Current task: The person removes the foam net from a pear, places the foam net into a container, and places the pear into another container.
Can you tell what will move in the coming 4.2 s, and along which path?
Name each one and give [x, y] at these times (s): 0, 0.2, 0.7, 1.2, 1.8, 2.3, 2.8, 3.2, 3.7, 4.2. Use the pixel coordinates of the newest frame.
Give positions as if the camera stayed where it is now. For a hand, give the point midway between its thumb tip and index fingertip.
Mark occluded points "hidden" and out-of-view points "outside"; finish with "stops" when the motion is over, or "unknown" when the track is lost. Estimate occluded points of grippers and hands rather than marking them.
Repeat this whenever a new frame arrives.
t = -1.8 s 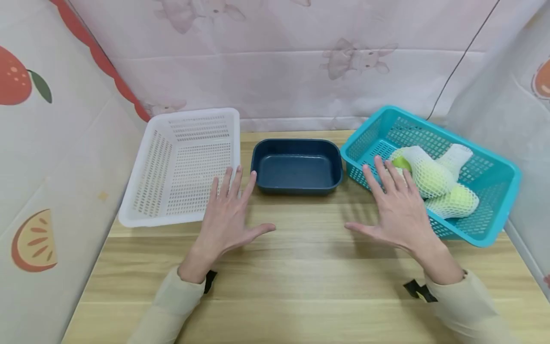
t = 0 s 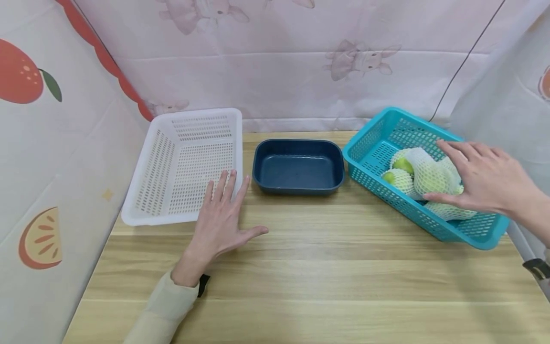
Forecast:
green pear: [432, 180] [432, 180] [432, 180] [432, 180] [432, 182] [434, 178] [435, 168] [420, 174] [387, 184] [354, 206]
white foam net sleeve: [429, 174] [429, 174] [429, 174] [429, 174] [431, 178] [433, 176] [438, 167] [432, 179] [399, 195] [356, 211]
right hand: [427, 172] [430, 173] [430, 173] [426, 178] [424, 179] [429, 177] [431, 170] [419, 177] [388, 187] [350, 205]

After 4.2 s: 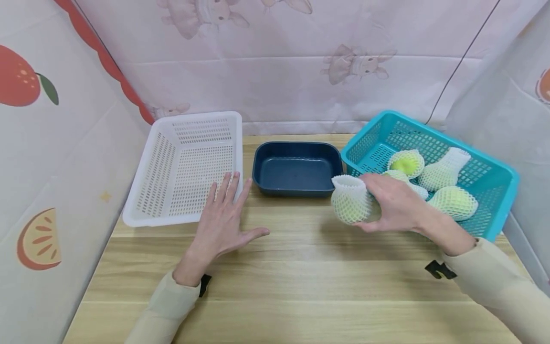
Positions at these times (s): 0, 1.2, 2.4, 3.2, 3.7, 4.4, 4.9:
green pear: [352, 204] [321, 233] [318, 233] [314, 223] [309, 225] [304, 225] [296, 219]
white foam net sleeve: [351, 200] [319, 232] [317, 232] [316, 224] [312, 225] [310, 226] [304, 221]
left hand: [256, 204] [256, 206] [262, 209] [284, 220] [300, 225] [297, 226] [289, 219]
right hand: [348, 204] [316, 231] [314, 232] [313, 228] [305, 228] [306, 226] [311, 225]

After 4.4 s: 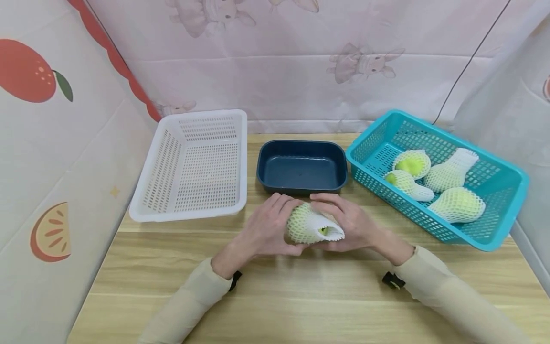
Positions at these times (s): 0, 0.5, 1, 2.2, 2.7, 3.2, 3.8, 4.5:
left hand: [300, 224] [292, 217] [293, 214] [302, 218] [289, 220] [288, 214] [293, 219] [294, 219]
right hand: [309, 225] [315, 223] [305, 214] [298, 215] [304, 219] [308, 223] stops

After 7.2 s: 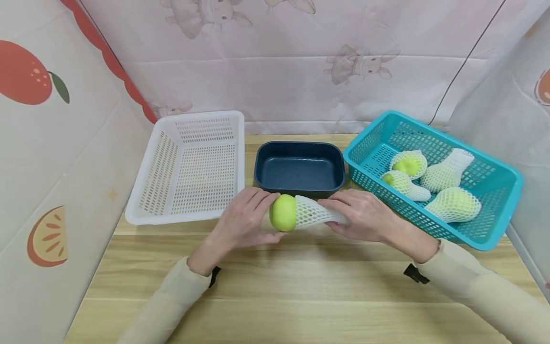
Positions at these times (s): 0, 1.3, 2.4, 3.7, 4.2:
green pear: [287, 213] [271, 216] stops
white foam net sleeve: [316, 212] [313, 181] [290, 168] [294, 173] [304, 165]
left hand: [278, 215] [260, 219] stops
right hand: [320, 214] [316, 183] [293, 171] [293, 171] [306, 170]

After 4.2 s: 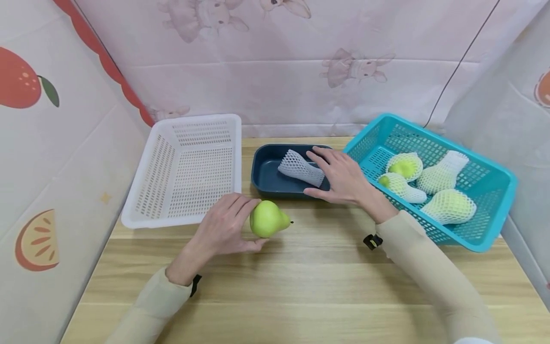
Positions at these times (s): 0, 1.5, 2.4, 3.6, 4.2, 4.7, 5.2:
green pear: [269, 220] [256, 205] [216, 173] [199, 144] [206, 147] [206, 157] [207, 161]
left hand: [259, 222] [244, 209] [201, 181] [192, 150] [198, 155] [198, 164] [196, 168]
right hand: [303, 172] [331, 204] [335, 209] stops

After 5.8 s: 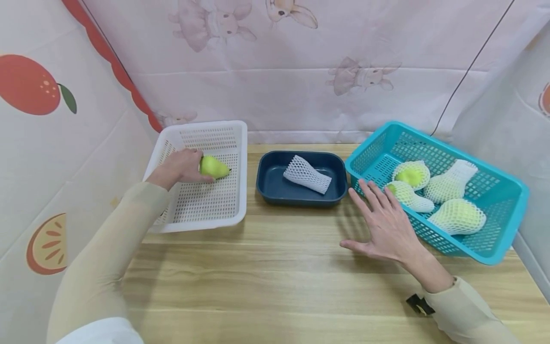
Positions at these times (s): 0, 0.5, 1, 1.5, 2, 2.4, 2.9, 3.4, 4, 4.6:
left hand: [204, 171] [207, 163] [217, 163] [237, 178] [252, 195] [259, 207] [265, 217] [268, 225] stops
right hand: [341, 216] [341, 216] [343, 214] [344, 214] [347, 214] [354, 216] [374, 211] [396, 192] [402, 178] [398, 187]

